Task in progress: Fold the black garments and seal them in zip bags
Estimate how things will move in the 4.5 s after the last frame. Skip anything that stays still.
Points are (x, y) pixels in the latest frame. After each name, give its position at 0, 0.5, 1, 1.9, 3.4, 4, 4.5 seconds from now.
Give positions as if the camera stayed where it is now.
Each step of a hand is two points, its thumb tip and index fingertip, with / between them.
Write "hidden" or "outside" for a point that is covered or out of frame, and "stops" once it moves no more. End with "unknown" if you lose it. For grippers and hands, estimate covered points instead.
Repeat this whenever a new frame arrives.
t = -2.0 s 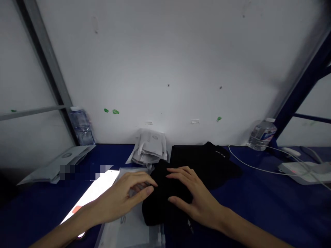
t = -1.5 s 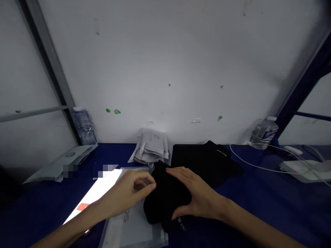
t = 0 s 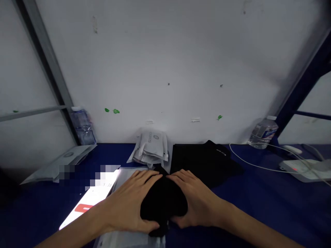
black garment: (164, 200) (165, 194) (166, 195) (182, 178) (183, 180) (195, 170) (183, 183)
frosted zip bag: (132, 211) (132, 211) (132, 211) (132, 211) (134, 210) (140, 203) (140, 207)
left hand: (153, 227)/(165, 178) (156, 213)/(165, 178) (153, 211)/(156, 182) (146, 196)/(153, 185) (148, 197)/(147, 202) (143, 196)/(143, 204) (144, 187)/(145, 195)
right hand: (174, 222)/(165, 180) (174, 210)/(165, 183) (179, 218)/(168, 179) (192, 193)/(185, 174) (195, 189)/(185, 172) (203, 177)/(192, 156) (193, 193)/(182, 164)

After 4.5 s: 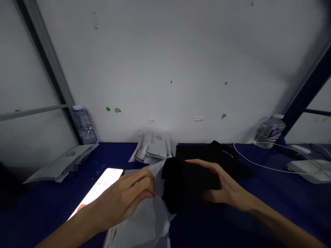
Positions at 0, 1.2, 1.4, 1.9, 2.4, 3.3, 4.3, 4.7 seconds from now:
black garment: (189, 184) (181, 196) (182, 202) (174, 199) (171, 198) (175, 190) (181, 187) (181, 183)
frosted zip bag: (146, 210) (148, 219) (145, 220) (141, 220) (145, 218) (158, 195) (170, 199) (173, 191)
left hand: (149, 187)/(149, 197) (153, 191)/(155, 201) (152, 188)/(154, 196) (150, 188)/(156, 199) (148, 184)/(155, 191) (157, 226)/(159, 162) (152, 180)/(158, 159) (149, 173)/(150, 175)
right hand: (200, 194)/(187, 164) (182, 212)/(176, 184) (192, 224)/(173, 187) (174, 217)/(175, 186) (187, 200)/(178, 196) (184, 187)/(179, 174) (193, 165)/(202, 173) (200, 165)/(205, 170)

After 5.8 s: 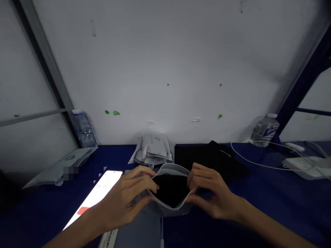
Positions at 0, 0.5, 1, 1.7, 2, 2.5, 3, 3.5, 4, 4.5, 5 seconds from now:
left hand: (151, 192)/(157, 193) (153, 200)/(155, 200) (156, 193)/(150, 194) (143, 176)/(142, 174) (146, 171)/(139, 171) (145, 172)/(138, 173) (146, 172)/(150, 177) (145, 172)/(155, 175) (145, 176)/(159, 178) (149, 177)/(147, 183) (148, 181)/(145, 188)
right hand: (185, 201)/(194, 199) (188, 200)/(198, 202) (181, 194)/(197, 201) (183, 182)/(180, 172) (184, 182)/(181, 172) (183, 181)/(181, 172) (184, 181)/(182, 173) (184, 182)/(181, 174) (185, 185)/(181, 176) (188, 178)/(182, 171) (163, 179)/(160, 178)

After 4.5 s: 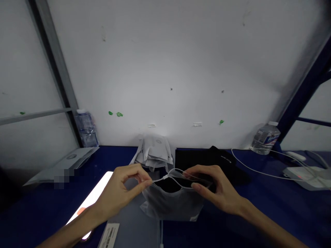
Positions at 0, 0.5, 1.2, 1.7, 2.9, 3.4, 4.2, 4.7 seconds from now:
black garment: (174, 196) (171, 197) (169, 197) (170, 198) (169, 201) (169, 201) (166, 202) (169, 203)
frosted zip bag: (173, 199) (170, 201) (168, 199) (169, 201) (168, 202) stops
left hand: (152, 180)/(150, 186) (151, 184)/(147, 191) (147, 177)/(144, 185) (153, 184)/(155, 184) (154, 182)/(153, 190) (152, 180)/(149, 190) (152, 181)/(147, 191) (159, 196)/(160, 183)
right hand: (190, 183)/(184, 176) (166, 182)/(163, 182) (177, 189)/(176, 172) (182, 192)/(187, 174) (184, 188)/(181, 177) (184, 184)/(181, 175) (171, 181)/(168, 181) (175, 194)/(174, 181)

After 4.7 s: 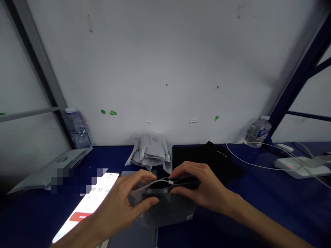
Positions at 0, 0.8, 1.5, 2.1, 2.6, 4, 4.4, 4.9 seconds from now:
frosted zip bag: (165, 204) (168, 204) (166, 205) (162, 198) (164, 201) (167, 204) stops
left hand: (157, 196)/(157, 183) (162, 187)/(160, 188) (163, 185)/(159, 192) (157, 181)/(153, 188) (157, 185)/(152, 190) (157, 189)/(151, 194) stops
right hand: (172, 193)/(171, 180) (176, 186)/(169, 180) (176, 184)/(170, 182) (183, 179)/(180, 180) (185, 185)/(189, 181) (189, 185)/(193, 187) (189, 183)/(191, 186) (190, 183)/(188, 186)

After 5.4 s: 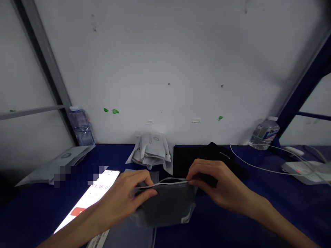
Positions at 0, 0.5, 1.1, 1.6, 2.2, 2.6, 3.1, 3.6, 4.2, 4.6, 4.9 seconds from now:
black garment: (167, 203) (167, 205) (165, 203) (165, 199) (167, 199) (168, 201) (166, 195) (164, 190) (197, 145) (189, 160) (183, 153)
frosted zip bag: (165, 203) (165, 205) (164, 203) (163, 199) (165, 199) (166, 201) (163, 195) (162, 190) (197, 147) (189, 161) (183, 155)
stack of flat black garments: (209, 157) (209, 157) (209, 157) (209, 157) (209, 157) (209, 157) (216, 178) (223, 203) stops
left hand: (157, 190)/(149, 194) (156, 188)/(149, 193) (155, 185)/(149, 192) (155, 185)/(152, 188) (150, 180)/(149, 187) (153, 188)/(151, 188) (152, 181)/(147, 186) (153, 180)/(150, 181) (145, 168)/(146, 162) (147, 175)/(148, 161) (149, 178)/(149, 158)
right hand: (192, 180)/(190, 186) (190, 180)/(187, 184) (193, 177)/(188, 181) (186, 186)/(181, 174) (185, 185)/(179, 181) (189, 176)/(181, 174) (204, 170)/(195, 176) (188, 181)/(180, 168) (209, 146)/(216, 150) (196, 151)/(198, 152) (194, 152)/(191, 149)

